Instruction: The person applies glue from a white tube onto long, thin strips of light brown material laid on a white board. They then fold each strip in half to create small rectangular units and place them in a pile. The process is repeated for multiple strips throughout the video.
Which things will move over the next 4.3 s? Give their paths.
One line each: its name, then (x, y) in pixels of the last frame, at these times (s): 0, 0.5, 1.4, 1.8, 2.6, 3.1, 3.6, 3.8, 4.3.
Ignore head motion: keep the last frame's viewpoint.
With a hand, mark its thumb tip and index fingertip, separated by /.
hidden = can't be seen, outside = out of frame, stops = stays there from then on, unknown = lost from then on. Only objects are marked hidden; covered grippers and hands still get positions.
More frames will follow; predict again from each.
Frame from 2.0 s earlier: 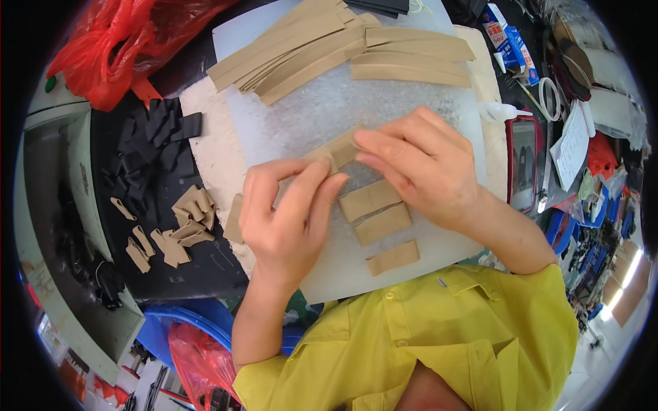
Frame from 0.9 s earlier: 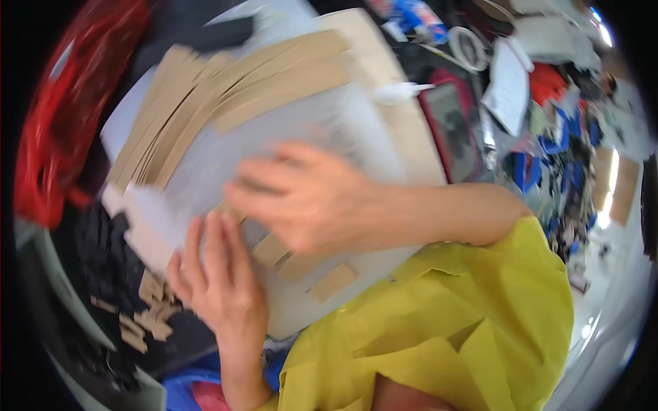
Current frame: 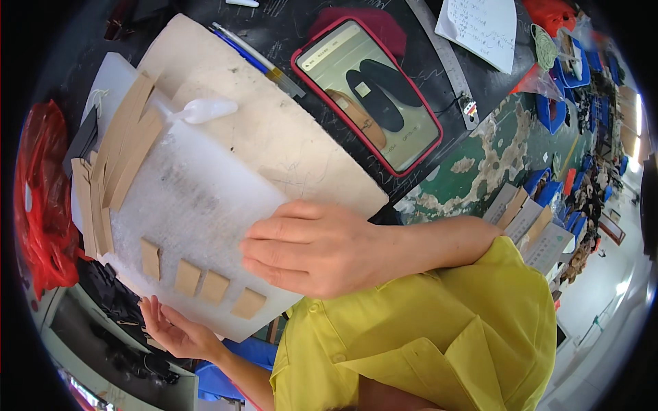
folded light brown piece: (150, 259) (150, 259) (168, 290) (198, 245) hidden hidden hidden hidden hidden
folded light brown piece: (214, 287) (214, 287) (233, 279) (198, 261) hidden hidden hidden hidden hidden
folded light brown piece: (248, 303) (248, 303) (248, 303) (263, 299) hidden hidden hidden hidden hidden
folded light brown piece: (126, 323) (126, 323) (126, 323) (126, 323) (126, 323) (133, 327) (153, 329) hidden hidden
bunch of folded light brown pieces: (163, 326) (163, 326) (163, 326) (163, 326) (163, 326) (163, 326) (159, 332) (149, 341) (153, 337)
left hand: (162, 310)/(141, 302) (144, 298)/(129, 288) (189, 300)/(170, 291) (274, 306)/(267, 308) (159, 330)/(151, 344) (165, 329)/(156, 331) (165, 333)/(159, 332) (153, 335)/(147, 335) (156, 336)/(152, 343)
right hand: (278, 271)/(259, 260) (288, 271)/(266, 257) (247, 262)/(225, 268) (211, 247)/(193, 244) (127, 311)/(123, 315) (130, 318)/(129, 319) (157, 325)/(150, 325) (141, 335)/(133, 336) (169, 317)/(161, 321)

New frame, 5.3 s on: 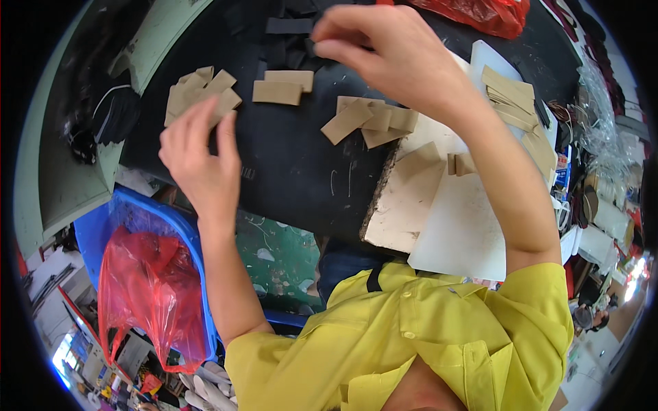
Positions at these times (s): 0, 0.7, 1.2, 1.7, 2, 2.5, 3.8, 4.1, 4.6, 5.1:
light brown strip: hidden hidden hidden hidden hidden hidden (510, 235) (510, 235) (510, 235) (495, 235)
light brown strip: hidden hidden hidden hidden hidden hidden (507, 188) (501, 214) (496, 214) (496, 218)
light brown strip: hidden hidden hidden hidden hidden hidden (522, 158) (515, 158) (503, 170) (503, 170)
folded light brown piece: (418, 159) (418, 159) (418, 159) (415, 157) (268, 116) hidden hidden hidden hidden hidden
left hand: (235, 118)/(227, 97) (298, 142)/(290, 126) (248, 120)/(237, 109) (406, 166)/(407, 127) (280, 125)/(258, 93) (224, 120)/(209, 96) (492, 165)/(508, 161) (486, 223)/(501, 189) (487, 270)/(491, 210) (471, 296)/(477, 239)
right hand: (326, 67)/(335, 47) (378, 113)/(384, 107) (326, 99)/(324, 88) (470, 174)/(464, 150) (391, 144)/(384, 111) (403, 154)/(404, 130) (527, 219)/(533, 210) (514, 164)/(513, 154) (511, 162)/(515, 153) (542, 202)/(567, 199)

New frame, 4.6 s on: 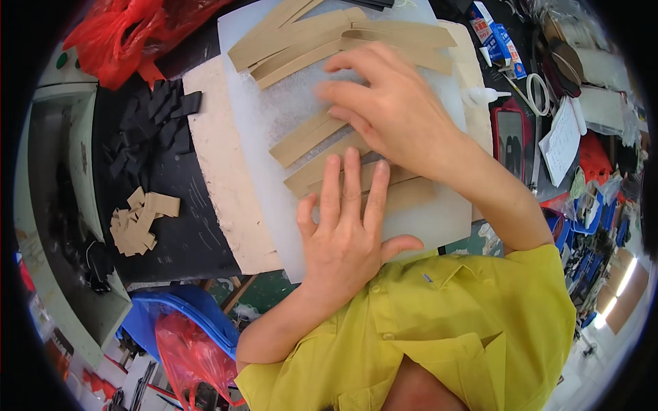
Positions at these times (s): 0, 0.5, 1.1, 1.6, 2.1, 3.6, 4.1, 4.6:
small white glue bottle: (482, 97) (482, 97) (500, 137) (424, 221) (378, 225) (351, 165) (377, 125) (340, 116)
light brown strip: (399, 196) (380, 203) (378, 207) (362, 218) stops
light brown strip: (368, 177) (352, 190) stops
left hand: (416, 240)/(370, 170) (404, 281)/(373, 214) (398, 291)/(360, 209) (362, 306)/(335, 242) (369, 289)/(349, 242) (356, 258)/(317, 189) (350, 253)/(310, 183) (345, 228)/(300, 162)
right hand: (341, 102)/(330, 90) (471, 102)/(513, 72) (482, 138)/(489, 106) (437, 222)/(437, 205) (406, 245)/(393, 220) (394, 200)/(374, 159) (405, 164)/(386, 120) (388, 147)/(363, 111)

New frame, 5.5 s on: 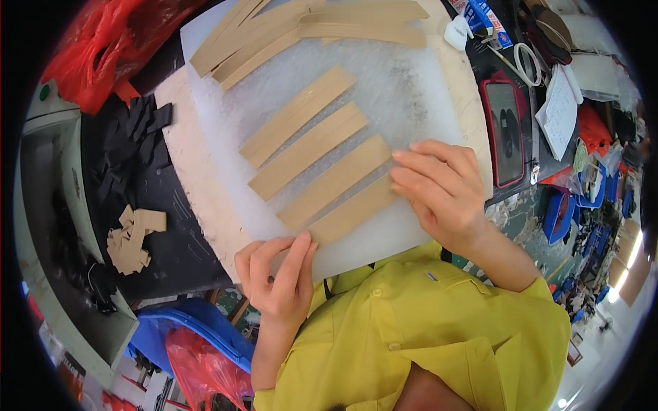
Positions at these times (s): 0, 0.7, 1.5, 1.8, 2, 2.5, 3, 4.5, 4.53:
light brown strip: (353, 211) (357, 225) (361, 222) (360, 220) (360, 218) (359, 225) stops
left hand: (308, 246)/(303, 233) (343, 239)/(338, 235) (343, 241)/(350, 223) (346, 241)/(347, 220) (372, 260)/(346, 229) (297, 220)/(286, 206) (326, 207)/(317, 195) (260, 196)/(254, 180) (261, 195)/(254, 181)
right hand: (413, 181)/(409, 169) (395, 216)/(376, 202) (397, 227)/(368, 212) (396, 234)/(369, 212) (394, 236)/(372, 214) (385, 165)/(366, 152) (378, 190)/(359, 172) (361, 133)/(347, 120) (360, 133)/(346, 119)

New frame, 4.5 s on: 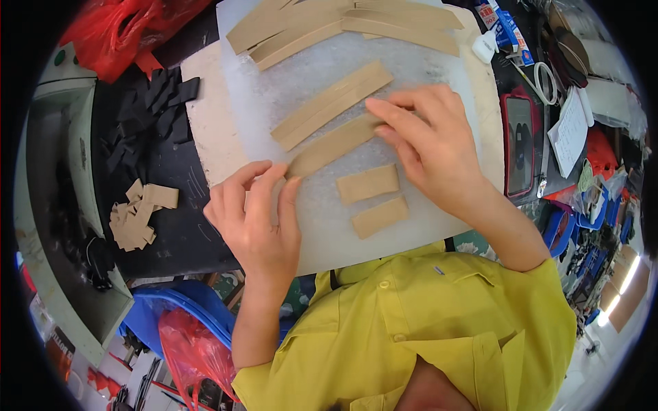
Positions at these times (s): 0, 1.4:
light brown strip: (331, 146) (360, 152)
left hand: (283, 180)/(279, 166) (338, 179)/(348, 153)
right hand: (389, 130)/(379, 115) (397, 175)/(372, 141)

